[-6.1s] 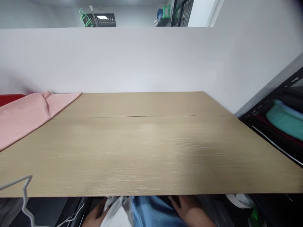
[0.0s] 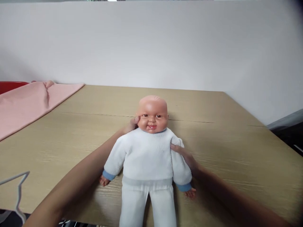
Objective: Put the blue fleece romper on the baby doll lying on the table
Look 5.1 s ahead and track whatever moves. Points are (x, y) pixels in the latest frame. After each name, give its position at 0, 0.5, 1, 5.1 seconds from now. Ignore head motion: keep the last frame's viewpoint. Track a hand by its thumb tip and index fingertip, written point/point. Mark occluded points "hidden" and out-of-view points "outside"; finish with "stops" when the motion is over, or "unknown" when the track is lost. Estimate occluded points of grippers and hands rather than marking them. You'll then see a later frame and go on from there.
baby doll in white top: (148, 170) (148, 150) (149, 141) (142, 127)
left hand: (140, 114)/(151, 118) (142, 100)/(150, 105) (146, 100)/(153, 107) (166, 114)/(163, 110)
right hand: (168, 144)/(164, 147) (173, 141)/(173, 127) (171, 143)/(176, 130) unknown

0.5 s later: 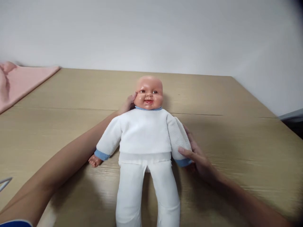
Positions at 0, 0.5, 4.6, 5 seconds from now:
baby doll in white top: (146, 150) (146, 140) (135, 139) (135, 139)
left hand: (136, 90)/(147, 95) (141, 88)/(151, 98) (182, 125)/(172, 114) (160, 118)/(143, 95)

